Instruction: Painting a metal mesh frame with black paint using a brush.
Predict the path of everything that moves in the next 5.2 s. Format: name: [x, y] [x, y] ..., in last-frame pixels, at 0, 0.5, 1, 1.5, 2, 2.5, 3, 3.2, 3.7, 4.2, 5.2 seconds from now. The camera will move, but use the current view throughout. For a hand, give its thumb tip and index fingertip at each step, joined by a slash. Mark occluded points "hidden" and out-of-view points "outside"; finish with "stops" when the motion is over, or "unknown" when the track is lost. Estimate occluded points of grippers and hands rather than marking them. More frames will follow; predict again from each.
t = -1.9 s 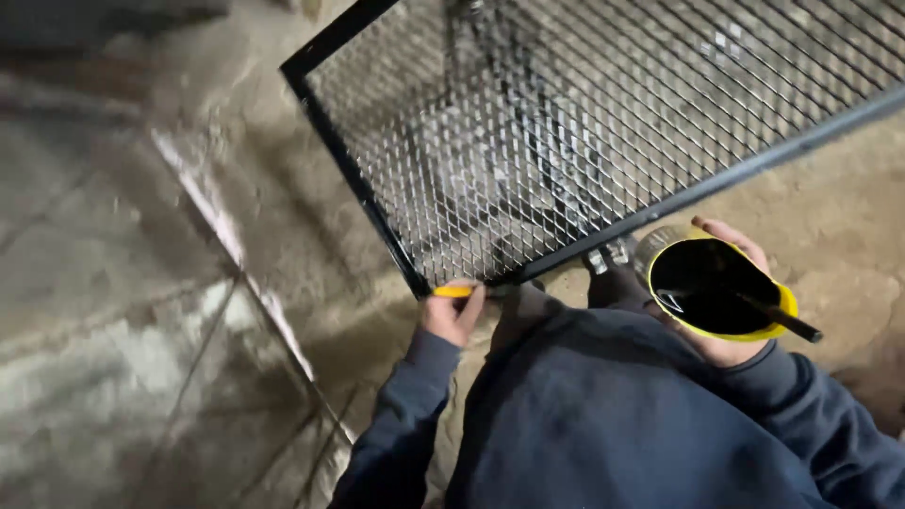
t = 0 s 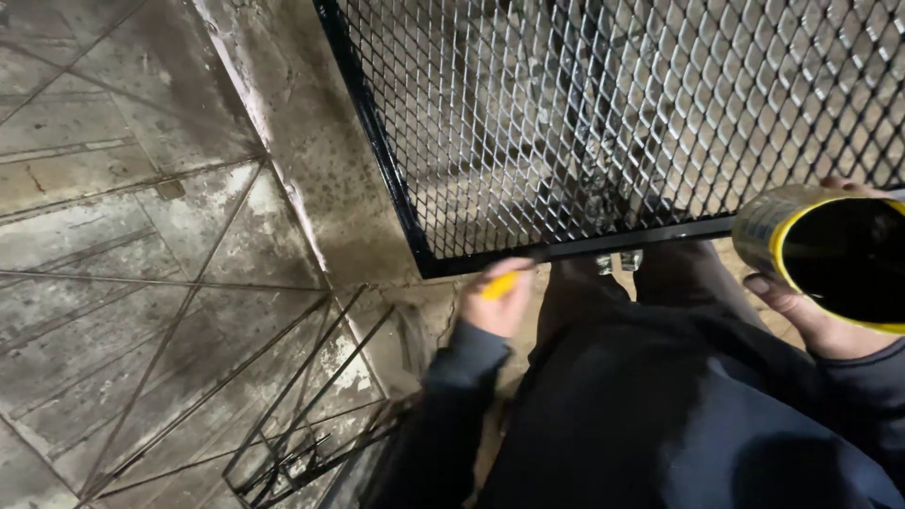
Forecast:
yellow-handled paintbrush: [512, 277] [431, 289] [791, 508] [837, 454] [794, 437] [496, 238] [573, 173] [557, 177] [531, 207] [695, 144] [642, 170]
yellow-rimmed paint can with stir stick: hidden [763, 272] [733, 298] [743, 312] [733, 312] [788, 295] [852, 310] [856, 314] [858, 311] [884, 334] [872, 329]
left hand: [522, 277]/[522, 263] [431, 302]/[431, 270] [781, 496]/[824, 486] [818, 452]/[899, 447] [786, 438]/[843, 427] [459, 235]/[476, 226] [577, 167]/[575, 161] [565, 174]/[562, 171] [543, 198]/[535, 192] [695, 158]/[692, 141] [641, 181]/[630, 171]

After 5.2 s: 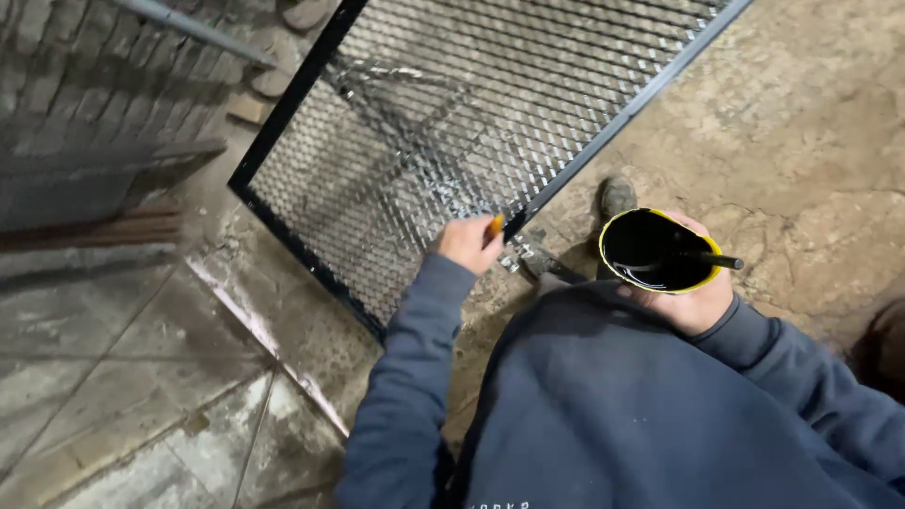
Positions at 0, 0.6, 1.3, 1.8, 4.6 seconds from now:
yellow-handled paintbrush: [496, 226] [497, 219] [525, 215] [461, 344] [460, 333]
yellow-rimmed paint can with stir stick: [658, 250] [665, 252] [677, 241] [613, 208] hidden
left hand: [499, 233]/[490, 230] [493, 221]/[491, 212] [530, 226]/[526, 216] [453, 347]/[454, 340] [464, 335]/[461, 326]
right hand: [626, 293]/[654, 217] [629, 292]/[663, 221] [641, 284]/[670, 205] [584, 246]/[595, 162] unknown

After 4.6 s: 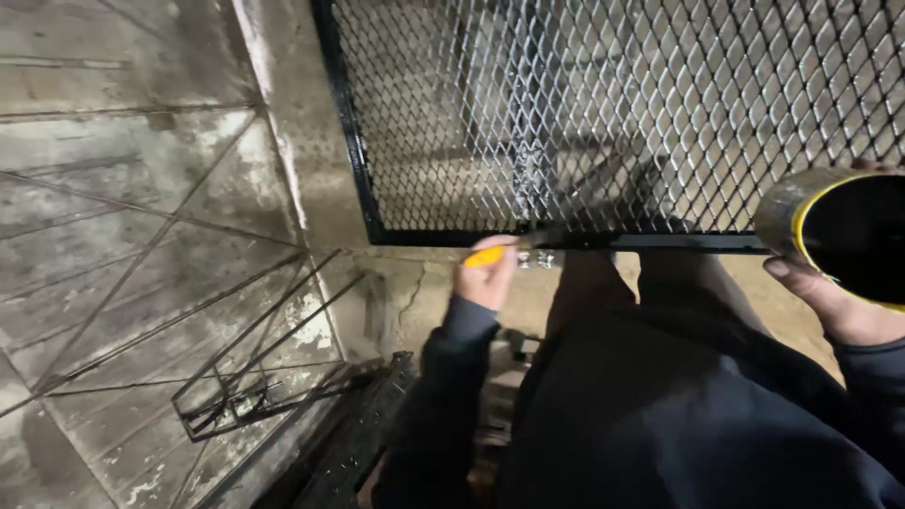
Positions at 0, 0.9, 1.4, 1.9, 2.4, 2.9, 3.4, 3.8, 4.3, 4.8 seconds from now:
yellow-handled paintbrush: [508, 249] [539, 244] [645, 417] [765, 396] [759, 376] [600, 274] [537, 151] [539, 135] [486, 150] [697, 121]
yellow-rimmed paint can with stir stick: hidden [790, 248] [732, 276] [719, 294] [721, 293] [752, 272] [856, 260] [863, 268] [861, 264] [892, 308]
left hand: [511, 254]/[511, 243] [539, 249]/[532, 227] [641, 408]/[646, 391] [766, 396]/[798, 374] [761, 380]/[786, 355] [569, 274]/[567, 258] [543, 149]/[546, 139] [550, 137]/[553, 130] [499, 157]/[499, 142] [692, 137]/[689, 118]

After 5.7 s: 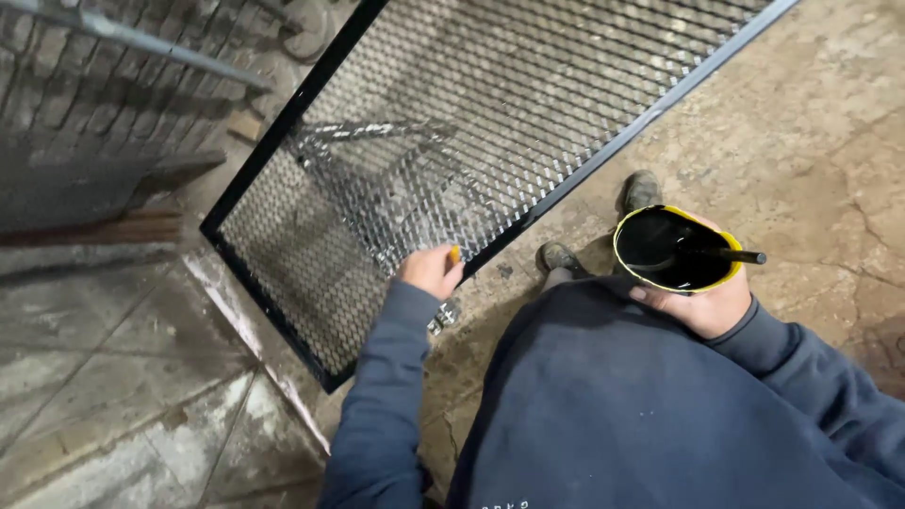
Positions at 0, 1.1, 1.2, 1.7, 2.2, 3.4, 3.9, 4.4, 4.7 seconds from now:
yellow-handled paintbrush: [455, 256] [453, 266] [489, 243] [468, 322] [501, 307] [508, 243] [480, 243] [663, 262] [667, 242]
yellow-rimmed paint can with stir stick: [676, 250] [704, 260] [704, 262] [702, 250] [697, 242] [716, 234] [679, 228] [652, 232] [658, 231]
left hand: [463, 264]/[453, 258] [462, 266]/[459, 264] [493, 248]/[486, 244] [480, 318]/[471, 311] [505, 311]/[493, 303] [503, 253]/[492, 249] [485, 244]/[482, 224] [672, 282]/[663, 240] [680, 254]/[676, 213]
right hand: [637, 297]/[657, 221] [663, 304]/[688, 228] [663, 304]/[690, 227] [666, 299]/[671, 237] [667, 296]/[660, 246] [671, 286]/[682, 221] [660, 278]/[674, 187] [659, 273]/[647, 181] [663, 268]/[654, 179]

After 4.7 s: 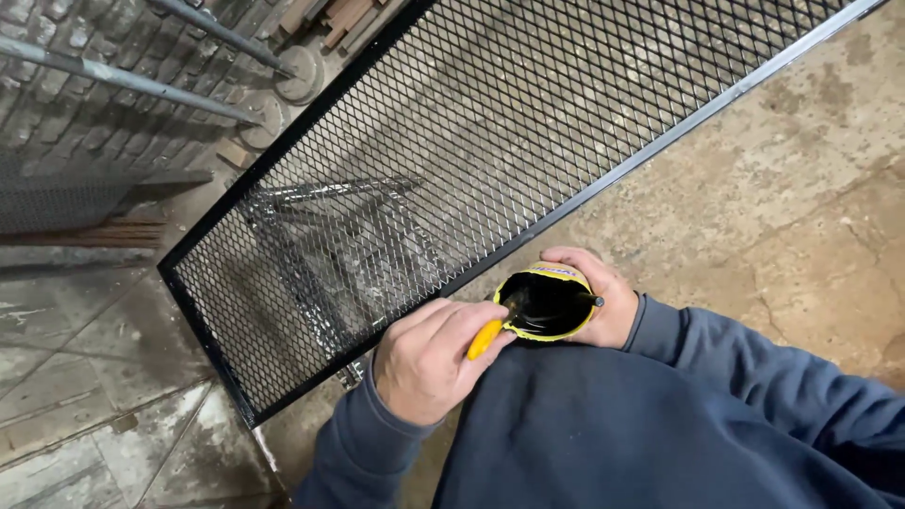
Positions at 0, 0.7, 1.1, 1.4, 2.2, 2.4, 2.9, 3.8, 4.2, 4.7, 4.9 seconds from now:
yellow-handled paintbrush: [493, 329] [466, 332] [379, 318] [412, 286] [437, 261] [441, 260] [432, 285] [486, 262] [483, 248] [397, 312] [480, 263]
yellow-rimmed paint can with stir stick: [544, 303] [546, 301] [569, 286] [594, 287] [599, 289] [600, 289] [596, 292] [617, 305] [645, 301] [639, 287] [659, 295]
left hand: [507, 338]/[497, 310] [480, 339]/[463, 317] [366, 313]/[379, 307] [410, 278]/[415, 277] [442, 255]/[440, 258] [447, 253]/[445, 255] [437, 283]/[437, 275] [487, 269]/[477, 264] [489, 251]/[484, 243] [412, 309]/[405, 305] [486, 269]/[476, 265]
right hand: [546, 333]/[545, 259] [550, 338]/[545, 258] [560, 330]/[565, 253] [573, 331]/[589, 255] [571, 331]/[593, 258] [571, 331]/[590, 261] [569, 333]/[590, 261] [580, 338]/[610, 274] [601, 336]/[622, 282] [597, 328]/[606, 280] [612, 333]/[626, 292]

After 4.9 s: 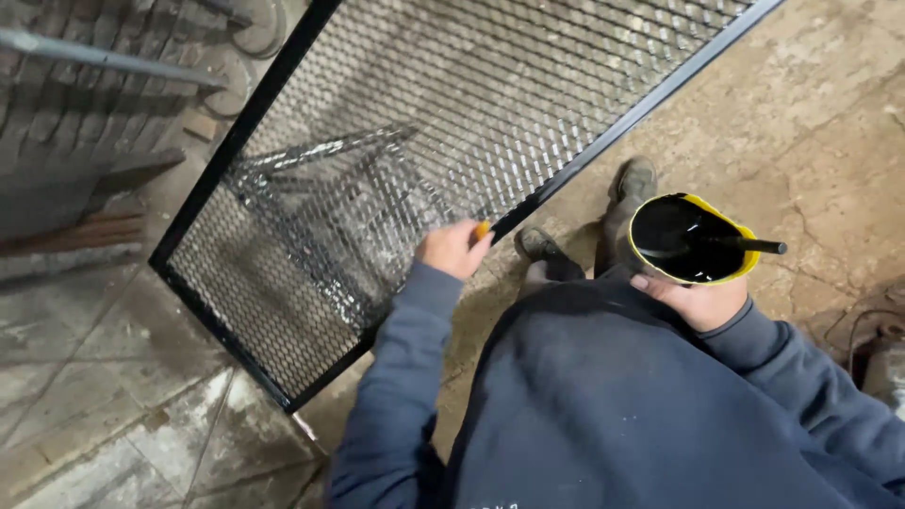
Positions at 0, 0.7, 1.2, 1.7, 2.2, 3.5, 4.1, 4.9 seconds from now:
yellow-handled paintbrush: [484, 229] [451, 260] [443, 274] [447, 286] [367, 333] [523, 304] [436, 262] [461, 237]
yellow-rimmed paint can with stir stick: [690, 240] [677, 238] [659, 236] [638, 234] [579, 248] [574, 273] [609, 259] [676, 244]
left hand: [491, 235]/[479, 231] [452, 263]/[449, 258] [442, 278]/[440, 273] [445, 289]/[440, 283] [357, 336]/[343, 320] [533, 318]/[532, 287] [397, 252]/[420, 253] [464, 236]/[462, 226]
right hand: [640, 288]/[652, 242] [639, 282]/[655, 211] [624, 284]/[634, 213] [607, 285]/[611, 215] [569, 292]/[578, 205] [564, 315]/[572, 225] [588, 302]/[609, 217] [636, 285]/[677, 208]

